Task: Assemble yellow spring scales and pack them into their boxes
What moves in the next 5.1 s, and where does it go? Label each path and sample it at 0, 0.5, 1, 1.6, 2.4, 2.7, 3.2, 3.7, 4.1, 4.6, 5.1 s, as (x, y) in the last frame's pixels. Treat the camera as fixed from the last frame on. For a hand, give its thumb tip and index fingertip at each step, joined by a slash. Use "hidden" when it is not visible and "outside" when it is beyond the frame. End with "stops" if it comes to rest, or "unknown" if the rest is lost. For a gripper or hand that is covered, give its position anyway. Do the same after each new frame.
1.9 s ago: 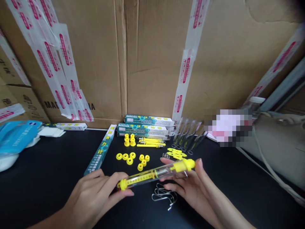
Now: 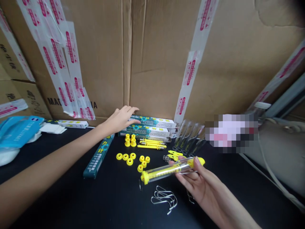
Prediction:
assembled yellow spring scale in clear tube: (173, 169) (175, 168) (201, 154) (199, 150) (193, 155) (191, 158) (185, 158) (180, 170) (178, 171) (179, 166) (183, 175)
long teal and white scale box: (152, 121) (147, 118) (123, 151) (125, 158) (121, 152) (122, 155) (124, 157) (128, 165) (130, 166) (130, 167) hidden
left hand: (138, 120)/(139, 113) (130, 119)/(131, 111) (92, 152)/(103, 142) (91, 158)/(104, 147) (93, 156)/(102, 144) (93, 164)/(106, 142) (96, 167)/(109, 146) (98, 173)/(111, 154) (97, 170)/(111, 156) (96, 171)/(111, 159) unknown
right hand: (192, 158)/(179, 157) (194, 156)/(182, 154) (227, 142)/(211, 140) (218, 149)/(211, 137) (211, 143)/(199, 144) (206, 146)/(196, 145) (201, 151)/(191, 148) (185, 171)/(181, 163) (182, 175)/(180, 169) (186, 165)/(178, 158) (179, 177)/(187, 176)

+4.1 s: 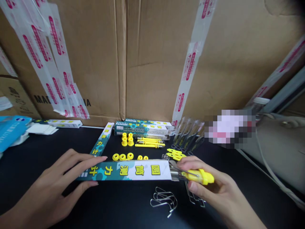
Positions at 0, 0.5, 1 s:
assembled yellow spring scale in clear tube: (178, 173) (179, 167) (184, 177)
right hand: (183, 177)/(180, 170) (187, 166)/(178, 158) (180, 180)/(188, 177)

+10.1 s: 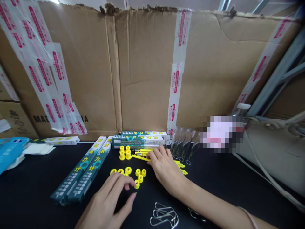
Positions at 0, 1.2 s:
yellow scale rod with spring: (144, 159) (160, 192)
left hand: (128, 188)/(134, 187) (120, 193)/(127, 188)
right hand: (149, 161)/(148, 156) (173, 199)/(164, 195)

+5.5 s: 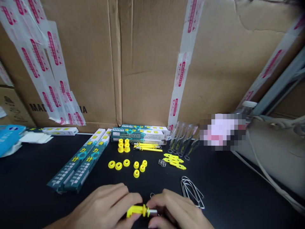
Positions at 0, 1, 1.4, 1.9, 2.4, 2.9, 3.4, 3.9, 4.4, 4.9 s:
yellow scale rod with spring: (141, 211) (120, 168) (120, 169) (121, 172) (126, 176) (128, 178) (128, 179) (138, 187) (134, 176) (130, 173)
yellow ring cap: (144, 211) (119, 168) (120, 169) (121, 171) (126, 174) (128, 177) (128, 179) (137, 188) (134, 177) (129, 173)
metal S-hook: hidden (149, 197) (150, 195) (148, 203) (146, 202) (146, 217) (147, 216) (145, 183) stops
left hand: (140, 207)/(140, 209) (130, 167)/(124, 167) (130, 173)/(124, 171) (130, 173)/(128, 173) (135, 182)/(133, 174) (138, 187)/(133, 179) (138, 182)/(134, 177) (148, 191)/(145, 188) (146, 175)/(140, 180) (140, 171)/(138, 175)
right hand: (151, 226)/(148, 210) (160, 202)/(155, 208) (158, 201)/(152, 196) (157, 199)/(155, 203) (152, 206)/(147, 196) (149, 212)/(153, 208) (150, 210)/(156, 214) (147, 227)/(149, 212) unknown

